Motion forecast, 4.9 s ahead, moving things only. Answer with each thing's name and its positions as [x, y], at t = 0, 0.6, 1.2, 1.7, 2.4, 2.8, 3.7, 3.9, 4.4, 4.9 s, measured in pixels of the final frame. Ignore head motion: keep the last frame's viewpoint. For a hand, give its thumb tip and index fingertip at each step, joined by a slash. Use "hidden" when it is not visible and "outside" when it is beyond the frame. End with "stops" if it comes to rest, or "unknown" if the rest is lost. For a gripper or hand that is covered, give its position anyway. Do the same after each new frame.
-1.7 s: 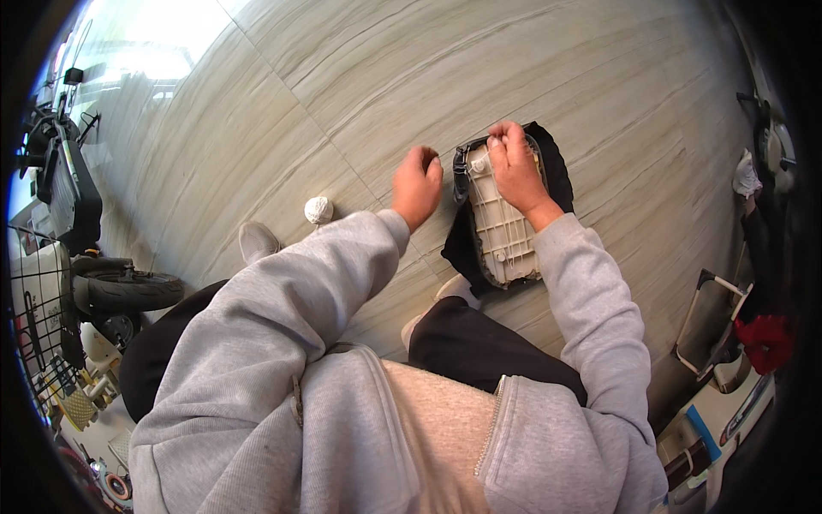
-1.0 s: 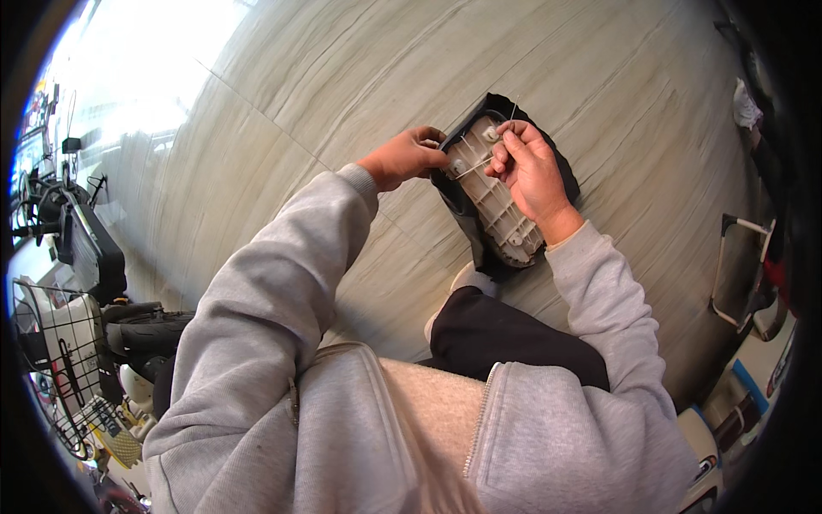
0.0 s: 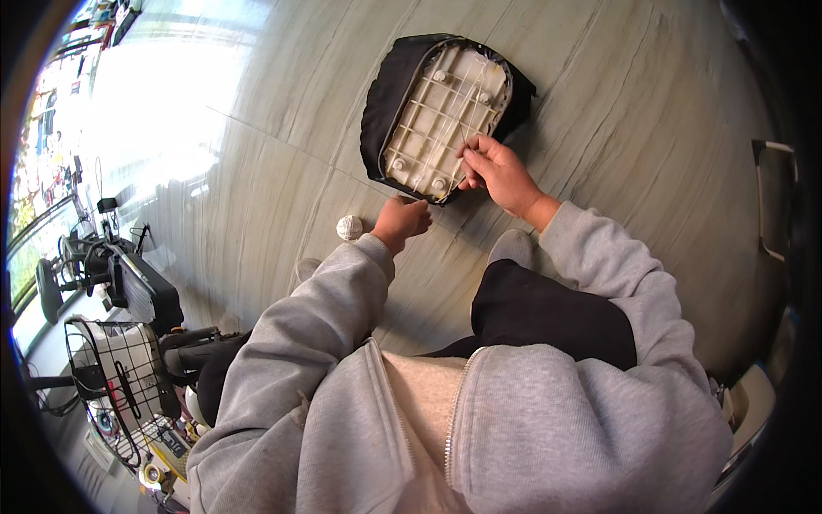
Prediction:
seat with black cover and white plastic base: [443, 116] [445, 112] [437, 113] [434, 111] [431, 105] [428, 99] [427, 160] [460, 238] [480, 253] [485, 263]
long needle with white thread: [473, 132] [510, 146] [502, 123] [491, 123] [500, 138] [488, 120] [351, 35] [426, 121] [479, 168] [474, 175]
left hand: [424, 197]/[422, 197] [485, 173]/[464, 165] [464, 161]/[453, 161] [461, 158]/[453, 152] [455, 187]/[451, 158] [435, 176]/[449, 154] [348, 172]/[382, 137] [386, 209]/[426, 199] [428, 221]/[449, 212] [445, 223]/[448, 232]
right hand: [467, 151]/[458, 155] [506, 162]/[494, 168] [486, 137]/[488, 141] [467, 140]/[476, 147] [485, 155]/[480, 154] [476, 139]/[470, 140] [375, 54]/[375, 55] [443, 141]/[444, 143] [484, 189]/[488, 184] [479, 195]/[484, 189]

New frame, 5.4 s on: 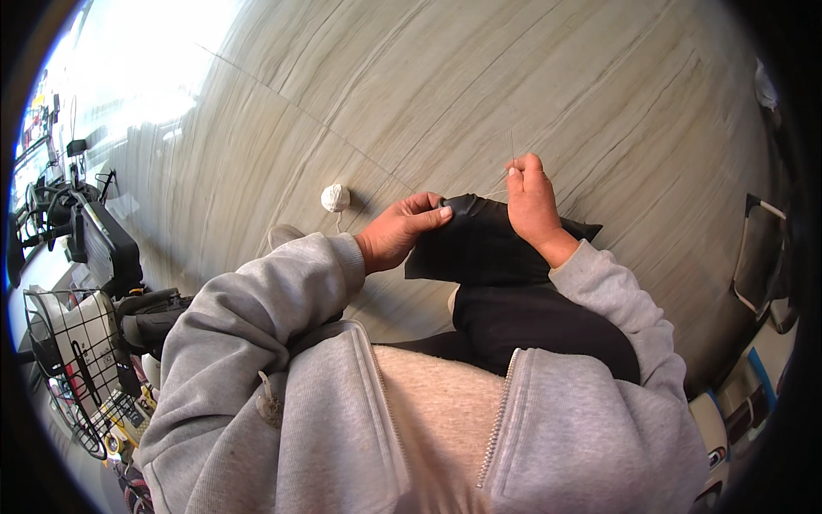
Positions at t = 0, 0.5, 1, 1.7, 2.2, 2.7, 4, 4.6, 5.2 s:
seat with black cover and white plastic base: [491, 244] [488, 244] [496, 242] [502, 226] [504, 153] [502, 147] [502, 138] stops
long needle with white thread: [512, 148] [518, 147] [527, 146] [529, 135] [507, 136] hidden hidden hidden hidden
left hand: [443, 205]/[448, 212] [442, 193]/[448, 201] [463, 229]/[458, 195] [465, 221]/[464, 189] [423, 166]/[438, 143] [408, 152]/[420, 125] [438, 132]/[428, 134] [414, 117]/[423, 119] [438, 107]/[433, 109]
right hand: [512, 170]/[514, 166] [516, 169]/[517, 166] [522, 167]/[523, 165] [528, 154]/[529, 151] [511, 146]/[511, 142] [453, 144]/[463, 131] [456, 127]/[465, 127] [458, 128]/[468, 127] [470, 112]/[484, 113]

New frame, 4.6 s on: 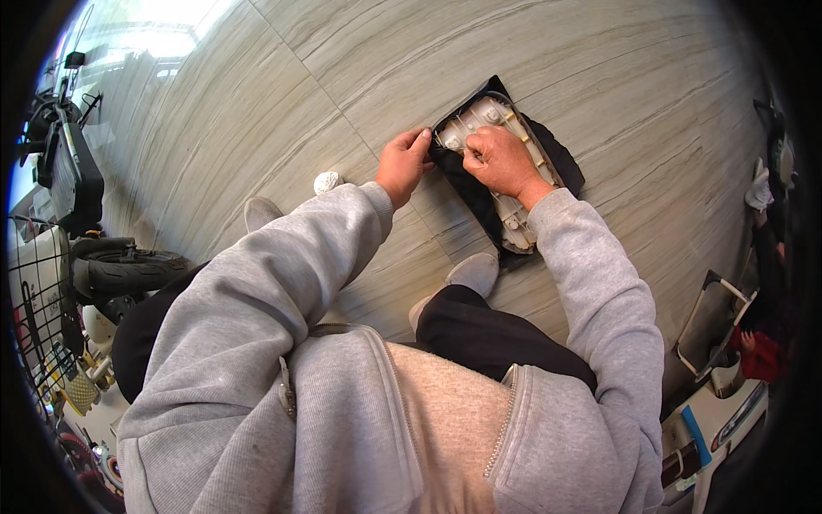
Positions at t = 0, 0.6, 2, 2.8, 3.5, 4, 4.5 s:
seat with black cover and white plastic base: [506, 173] [512, 178] [418, 184] [370, 141] [358, 140] [366, 144] [365, 145]
long needle with white thread: hidden hidden [437, 138] [403, 105] [399, 100] stops
left hand: [428, 129]/[433, 133] [460, 129]/[450, 128] [405, 126]/[397, 115] [376, 98]/[378, 63] [352, 84]/[355, 78] [364, 99]/[369, 84] [360, 110]/[368, 102]
right hand: [468, 153]/[477, 155] [486, 143]/[498, 147] [444, 145]/[433, 156] [400, 116]/[395, 123] [395, 112]/[394, 116] stops

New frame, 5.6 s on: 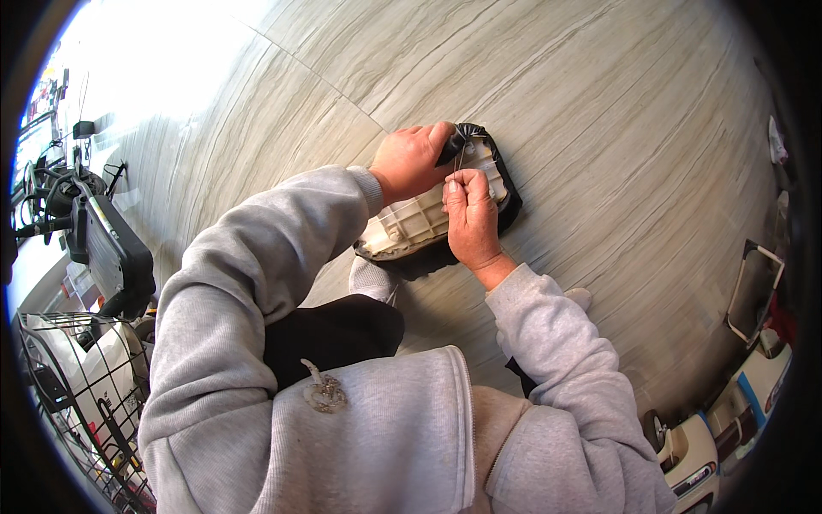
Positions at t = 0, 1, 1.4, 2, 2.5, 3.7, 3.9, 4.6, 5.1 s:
seat with black cover and white plastic base: [437, 208] [437, 211] [435, 213] [429, 212] [428, 213] [456, 224] [492, 230] [524, 228] [519, 231]
long needle with white thread: [460, 162] [465, 172] [479, 182] hidden hidden hidden hidden hidden [535, 167]
left hand: [452, 164]/[447, 137] [448, 165]/[460, 152] [440, 183]/[466, 181] [443, 183]/[485, 180] [442, 187]/[480, 167] [501, 181]/[506, 159] [516, 184]/[515, 158] [519, 153]/[495, 138] [504, 160]/[494, 138]
right hand: [451, 183]/[450, 181] [461, 187]/[456, 189] [469, 188]/[463, 191] [487, 185]/[492, 184] [491, 174]/[499, 179] [525, 177]/[525, 175] [532, 169]/[527, 165] [513, 128]/[504, 128] [530, 163]/[525, 166]

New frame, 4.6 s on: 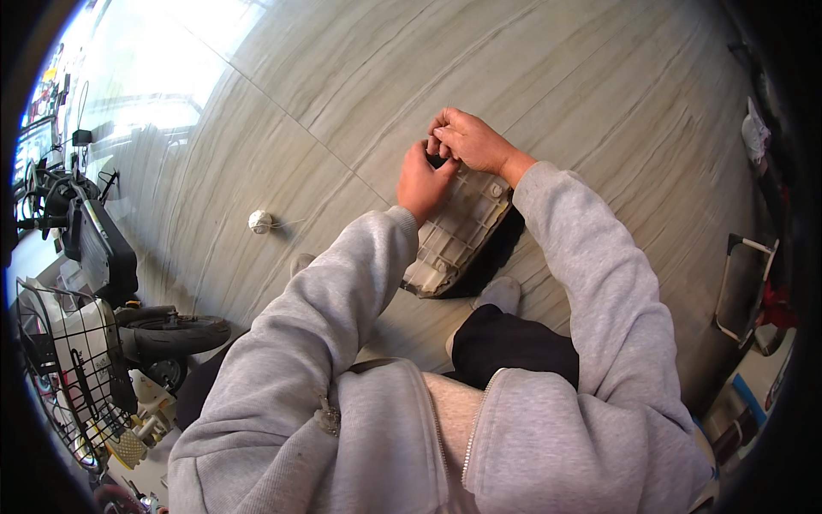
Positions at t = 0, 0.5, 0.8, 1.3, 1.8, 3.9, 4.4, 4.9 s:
left hand: [454, 157]/[433, 146] [439, 165]/[430, 145] [440, 175]/[433, 148] [435, 187]/[430, 158] [440, 182]/[432, 160] [443, 186]/[443, 180] stops
right hand: [439, 132]/[432, 133] [459, 164]/[455, 167] [462, 175]/[459, 179] [484, 145]/[479, 157] [475, 173]/[481, 170] [491, 179]/[487, 180] stops

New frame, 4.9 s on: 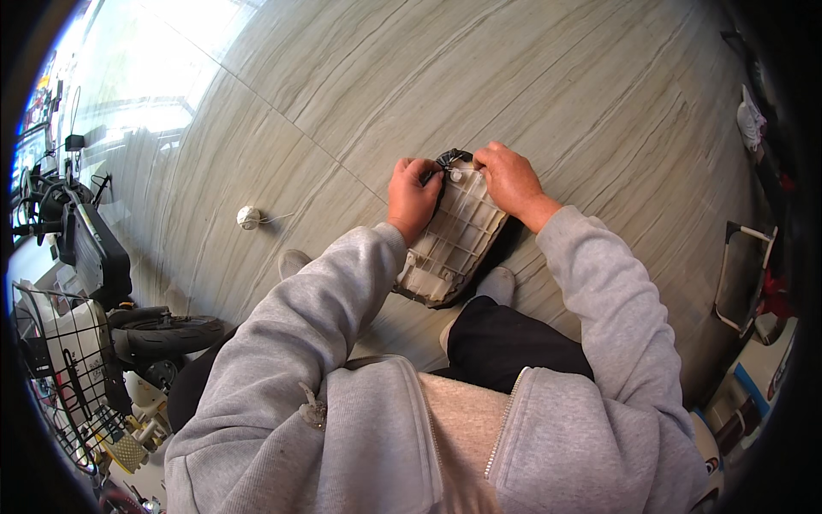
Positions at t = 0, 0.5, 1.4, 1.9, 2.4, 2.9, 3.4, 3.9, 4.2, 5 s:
long needle with white thread: hidden hidden hidden hidden hidden hidden hidden [445, 116] [454, 104] [491, 145]
left hand: [439, 175]/[436, 169] [440, 174]/[437, 169] [441, 175]/[439, 169] [447, 186]/[444, 168] [445, 189]/[443, 173] [447, 190]/[443, 171] [453, 182]/[441, 152] [455, 186]/[449, 159] [464, 183]/[461, 160] [470, 190]/[481, 160]
right hand: [484, 167]/[480, 167] [484, 170]/[482, 169] [486, 175]/[483, 172] [463, 172]/[459, 163] [444, 170]/[442, 161] [420, 143]/[420, 143] [437, 136]/[437, 148] [451, 120]/[441, 129] [464, 117]/[451, 124] [499, 156]/[496, 162]

